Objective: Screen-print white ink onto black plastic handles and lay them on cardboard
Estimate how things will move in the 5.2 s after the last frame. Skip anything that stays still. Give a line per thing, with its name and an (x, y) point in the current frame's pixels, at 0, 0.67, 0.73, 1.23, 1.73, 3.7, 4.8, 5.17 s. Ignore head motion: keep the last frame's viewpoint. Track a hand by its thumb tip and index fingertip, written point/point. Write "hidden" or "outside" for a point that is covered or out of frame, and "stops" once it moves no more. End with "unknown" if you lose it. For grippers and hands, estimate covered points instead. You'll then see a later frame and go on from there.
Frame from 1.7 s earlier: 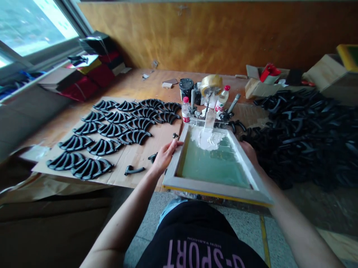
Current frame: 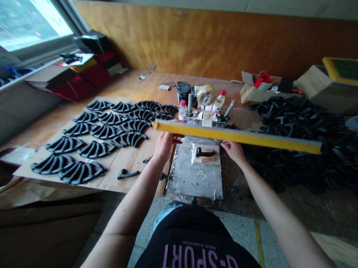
screen-printing frame with green mesh: (224, 134) (224, 131) (224, 131) (224, 131) (224, 131) (207, 162) (201, 168) (202, 168)
small ink-covered squeegee: (208, 119) (208, 119) (208, 119) (208, 119) (208, 119) (208, 119) (202, 149) (199, 136)
black plastic handle: (129, 174) (129, 174) (129, 174) (144, 157) hidden (144, 158) stops
black plastic handle: (205, 153) (137, 183) (129, 186) (135, 164) hidden (137, 165) stops
black plastic handle: hidden hidden hidden (245, 160) (205, 153) hidden hidden hidden
left hand: (173, 124)/(179, 125) (140, 180)/(150, 181) (132, 183)/(143, 184) (141, 164)/(139, 173) unknown
right hand: (222, 144)/(222, 141) (231, 162)/(229, 159) (240, 162)/(239, 159) (246, 159)/(247, 151) (212, 156)/(207, 153) (233, 149)/(233, 142) (204, 154)/(203, 155) (202, 143)/(198, 136)

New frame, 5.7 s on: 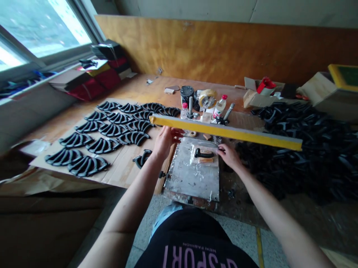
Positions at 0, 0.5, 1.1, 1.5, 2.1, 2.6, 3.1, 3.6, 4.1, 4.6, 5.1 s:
black plastic handle: (145, 156) (145, 156) (145, 156) (145, 156) (145, 156) (144, 155) (146, 153) (144, 150) (160, 128) (160, 129) hidden
black plastic handle: (149, 163) (149, 163) (155, 159) (154, 156) (153, 155) (151, 154) (151, 153) (149, 151) (164, 129) (165, 131) hidden
black plastic handle: (156, 160) (156, 160) (160, 155) (160, 153) (159, 152) (157, 152) (156, 152) (153, 151) (168, 130) (169, 133) hidden
black plastic handle: (138, 162) (138, 162) (138, 162) (136, 161) (136, 155) (137, 155) (138, 154) (136, 151) (154, 129) (155, 127) hidden
black plastic handle: (204, 154) (172, 171) (131, 170) (131, 166) (131, 158) (133, 159) (134, 159) (132, 156) (151, 132) (151, 129) hidden
left hand: (171, 123)/(178, 126) (166, 164)/(173, 170) (131, 172)/(133, 173) (137, 166)/(139, 164) (137, 159)/(139, 158) (137, 161)/(139, 158) (152, 162)/(147, 155) (151, 158)/(146, 154) (166, 134)/(161, 132) (166, 136)/(162, 130) (164, 160)/(161, 156)
right hand: (219, 150)/(218, 145) (173, 170)/(173, 167) (156, 166)/(159, 163) (154, 162)/(158, 160) (151, 162)/(156, 159) (150, 161)/(155, 159) (153, 160)/(156, 156) (150, 160)/(150, 156) (164, 150)/(167, 145) (185, 158)/(184, 154) (227, 160)/(230, 157)

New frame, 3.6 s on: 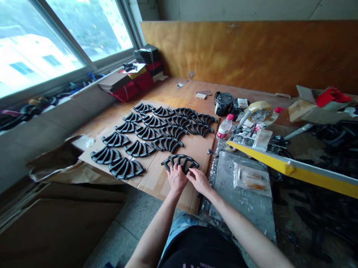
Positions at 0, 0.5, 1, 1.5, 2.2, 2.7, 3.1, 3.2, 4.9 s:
screen-printing frame with green mesh: (282, 159) (282, 159) (282, 159) (282, 159) (282, 159) (277, 156) (263, 196) (259, 198) (302, 177)
black plastic handle: (180, 160) (197, 138) (197, 138) hidden hidden hidden hidden hidden hidden
black plastic handle: (186, 163) (202, 140) (203, 141) hidden hidden hidden hidden hidden hidden
black plastic handle: (193, 165) (208, 141) (206, 144) hidden hidden hidden hidden hidden hidden
black plastic handle: (172, 161) (191, 138) (192, 137) hidden hidden hidden hidden hidden hidden
black plastic handle: (166, 165) (185, 141) (185, 137) hidden hidden hidden hidden hidden hidden
black plastic handle: hidden hidden hidden (276, 182) (246, 176) (250, 176) hidden hidden (252, 178)
left hand: (188, 171)/(182, 165) (204, 146)/(198, 143) (203, 148)/(198, 140) (203, 176)/(199, 170) (214, 176)/(211, 171) (246, 146)/(248, 155) (236, 175)/(234, 175) (234, 178)/(232, 175) (247, 151)/(245, 148)
right hand: (189, 175)/(188, 169) (211, 169)/(211, 162) (237, 184)/(233, 177) (280, 189)/(283, 185) (258, 185)/(251, 180) (242, 192)/(240, 179) unknown

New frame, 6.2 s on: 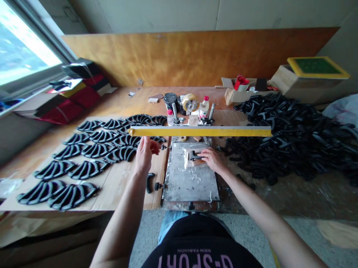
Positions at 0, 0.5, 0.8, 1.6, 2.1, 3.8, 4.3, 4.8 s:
screen-printing frame with green mesh: (199, 131) (194, 162) (193, 170) (193, 170) (204, 132) (195, 164) (193, 171) (192, 170)
small ink-covered squeegee: (194, 121) (194, 121) (190, 136) (187, 146) (191, 120) (191, 120) (191, 144) (190, 160)
black plastic handle: (198, 156) hidden hidden hidden (138, 184) stops
left hand: (147, 138)/(156, 139) (159, 152)/(167, 152) (171, 168)/(168, 161) (170, 167)/(168, 161) (153, 134)/(163, 134) (160, 153)/(167, 153) (170, 169)/(169, 163) (170, 169)/(169, 162)

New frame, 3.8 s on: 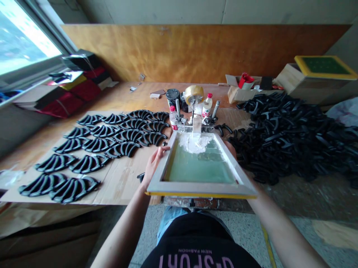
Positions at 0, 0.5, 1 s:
screen-printing frame with green mesh: (199, 162) (196, 169) (196, 168)
small ink-covered squeegee: (197, 127) (195, 141) (194, 158)
left hand: (162, 149)/(169, 150) (172, 165)/(171, 159) (172, 166)/(171, 159)

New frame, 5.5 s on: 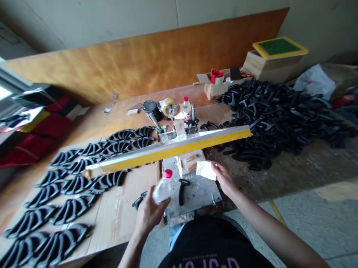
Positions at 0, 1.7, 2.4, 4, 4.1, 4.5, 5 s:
clear plastic bottle with red cap: (162, 188) (145, 131) (154, 128) stops
white wiping cloth: (206, 170) hidden (198, 172) (217, 154) (203, 135) (185, 108) (185, 108)
left hand: (167, 196)/(159, 188) (150, 129)/(144, 128) unknown
right hand: (211, 164)/(207, 163) (213, 173)/(213, 171) (203, 174)/(199, 170) (220, 144)/(216, 146) unknown

